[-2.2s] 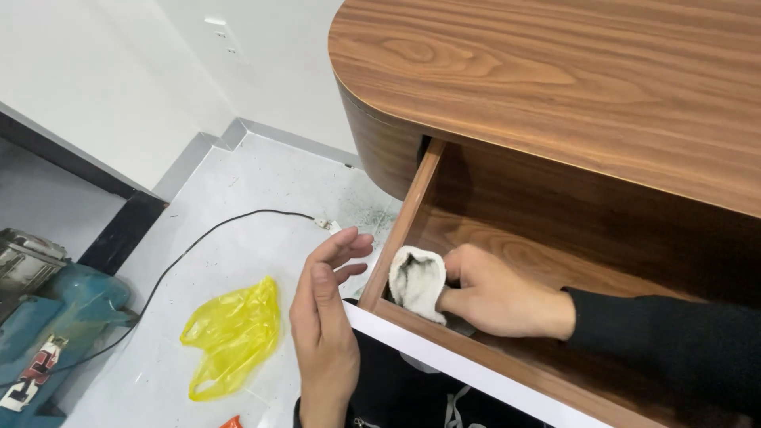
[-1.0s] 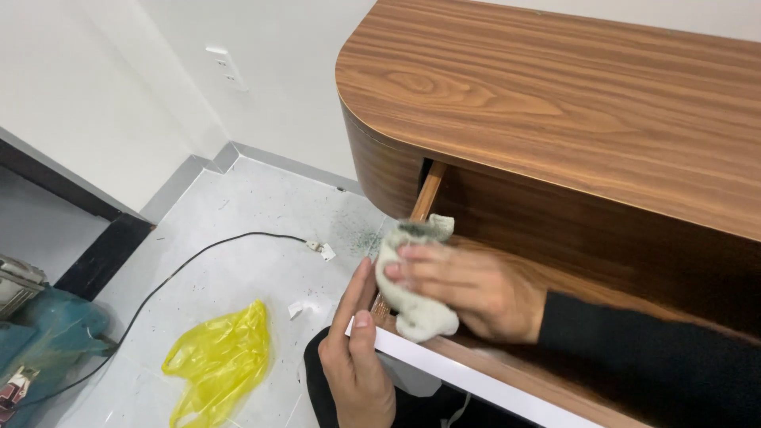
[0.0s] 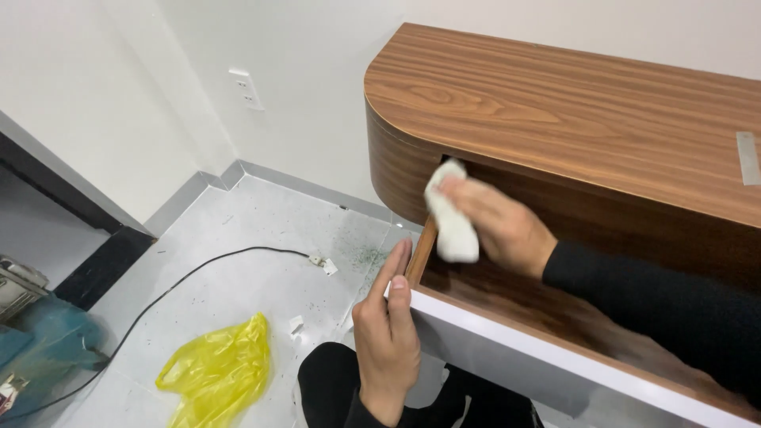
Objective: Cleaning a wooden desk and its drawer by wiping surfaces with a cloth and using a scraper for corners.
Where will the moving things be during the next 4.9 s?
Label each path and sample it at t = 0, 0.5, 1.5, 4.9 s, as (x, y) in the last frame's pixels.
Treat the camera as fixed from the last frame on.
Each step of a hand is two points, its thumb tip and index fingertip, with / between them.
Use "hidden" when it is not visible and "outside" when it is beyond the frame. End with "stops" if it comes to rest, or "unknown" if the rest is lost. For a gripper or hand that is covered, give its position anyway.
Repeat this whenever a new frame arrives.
pale gray-green cleaning cloth: (451, 214) (464, 212) (524, 215) (724, 325)
left hand: (397, 279)/(403, 241) (396, 277)/(400, 233) (399, 289)/(423, 244) unknown
right hand: (467, 221)/(448, 198) (464, 213)/(455, 215) (547, 220)/(549, 215) outside/(757, 326)

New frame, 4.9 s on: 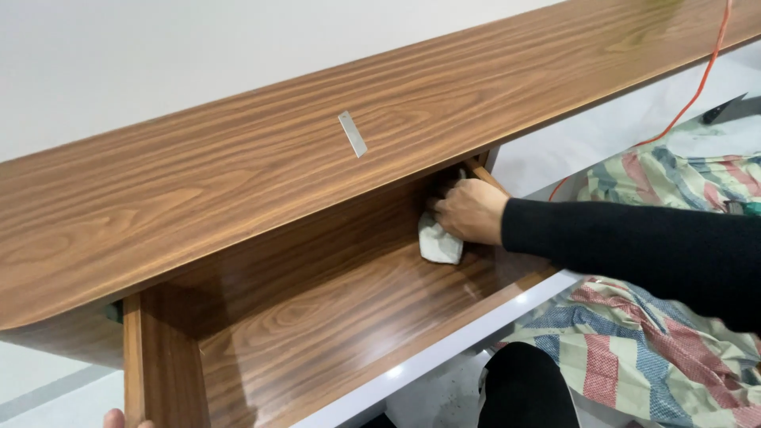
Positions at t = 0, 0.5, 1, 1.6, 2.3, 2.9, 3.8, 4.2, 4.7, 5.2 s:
pale gray-green cleaning cloth: (440, 235) (483, 295) (417, 276) (357, 261) (369, 251) (399, 235) (326, 283) (410, 237) (347, 317) (421, 257)
right hand: (450, 216)/(453, 222) (475, 281)/(484, 281) (418, 276)/(410, 282) (413, 197)/(410, 176) (403, 212)/(399, 219) (426, 196)/(427, 200) (476, 216)/(490, 186) (479, 220)/(494, 199) (480, 228)/(491, 185) (478, 220)/(493, 206)

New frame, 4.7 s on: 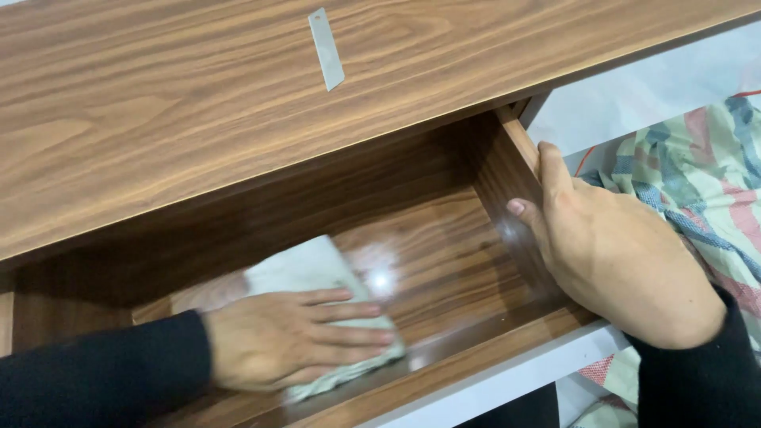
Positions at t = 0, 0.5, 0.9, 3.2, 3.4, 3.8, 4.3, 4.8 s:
pale gray-green cleaning cloth: (321, 307) (425, 231) (421, 239) (154, 330) (143, 353) (330, 320) (156, 294) (361, 284)
left hand: (334, 373)/(385, 350) (463, 266)/(480, 229) (487, 276)/(481, 236) (175, 397)/(143, 420) outside (339, 394)/(365, 346) (148, 264)/(186, 242) outside
right hand: (513, 215)/(541, 151) (513, 203)/(538, 184) (507, 202)/(533, 169) unknown

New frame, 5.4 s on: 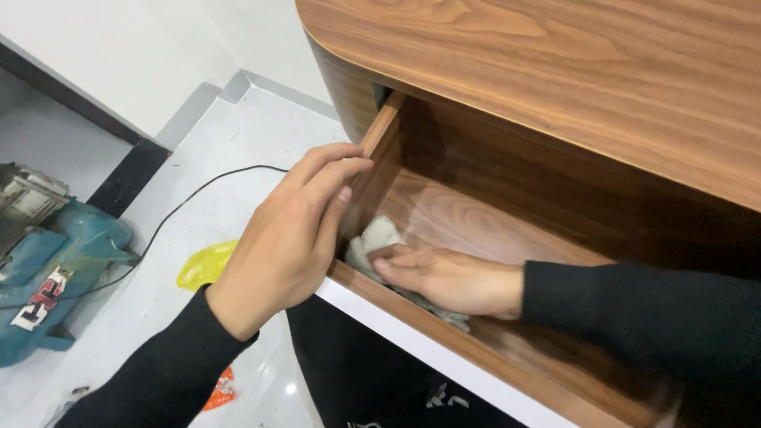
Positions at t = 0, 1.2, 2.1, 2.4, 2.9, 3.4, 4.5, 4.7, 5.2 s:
pale gray-green cleaning cloth: (383, 256) outside (588, 276) (518, 271) (520, 260) (504, 255) (472, 272) (468, 267) (457, 266)
left hand: (342, 191)/(371, 167) (407, 227)/(417, 182) (426, 244)/(429, 200) (422, 236)/(426, 187) (423, 233)/(427, 184) (419, 228)/(422, 178) (440, 242)/(452, 181) (449, 245)/(453, 200) (476, 235)/(445, 210)
right hand: (377, 261)/(369, 285) outside (554, 247)/(581, 251) (505, 312)/(483, 310) (510, 304)/(474, 281) (483, 274)/(469, 232) (464, 221)/(475, 211) (484, 234)/(482, 215) (486, 311)/(481, 303)

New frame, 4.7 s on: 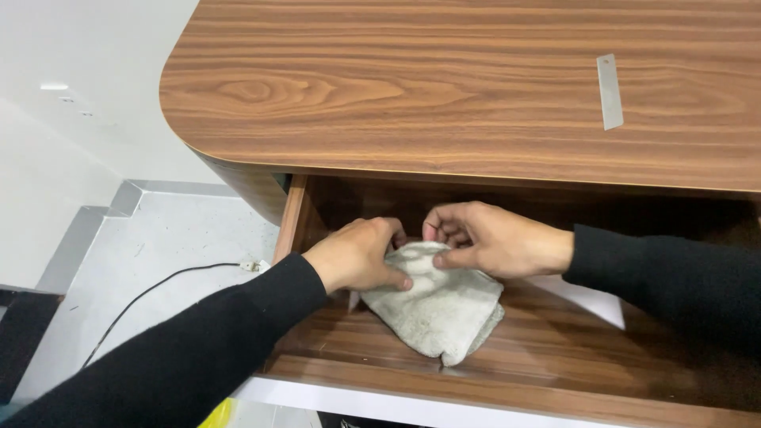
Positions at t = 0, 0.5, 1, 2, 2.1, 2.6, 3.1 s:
pale gray-green cleaning cloth: (433, 302) (424, 306) (437, 285) (491, 273) (491, 278) (489, 266) (416, 286)
left hand: (408, 289)/(396, 244) (428, 270)/(392, 256) (440, 251)/(431, 233) (430, 309)/(417, 273) (415, 287)/(402, 264) (460, 254)/(429, 205) (346, 282)/(338, 247)
right hand: (434, 267)/(426, 250) (465, 338)/(457, 332) (455, 276)/(452, 275) (498, 261)/(486, 248) (507, 259)/(512, 245) (550, 232)/(565, 178) (396, 324)/(381, 250)

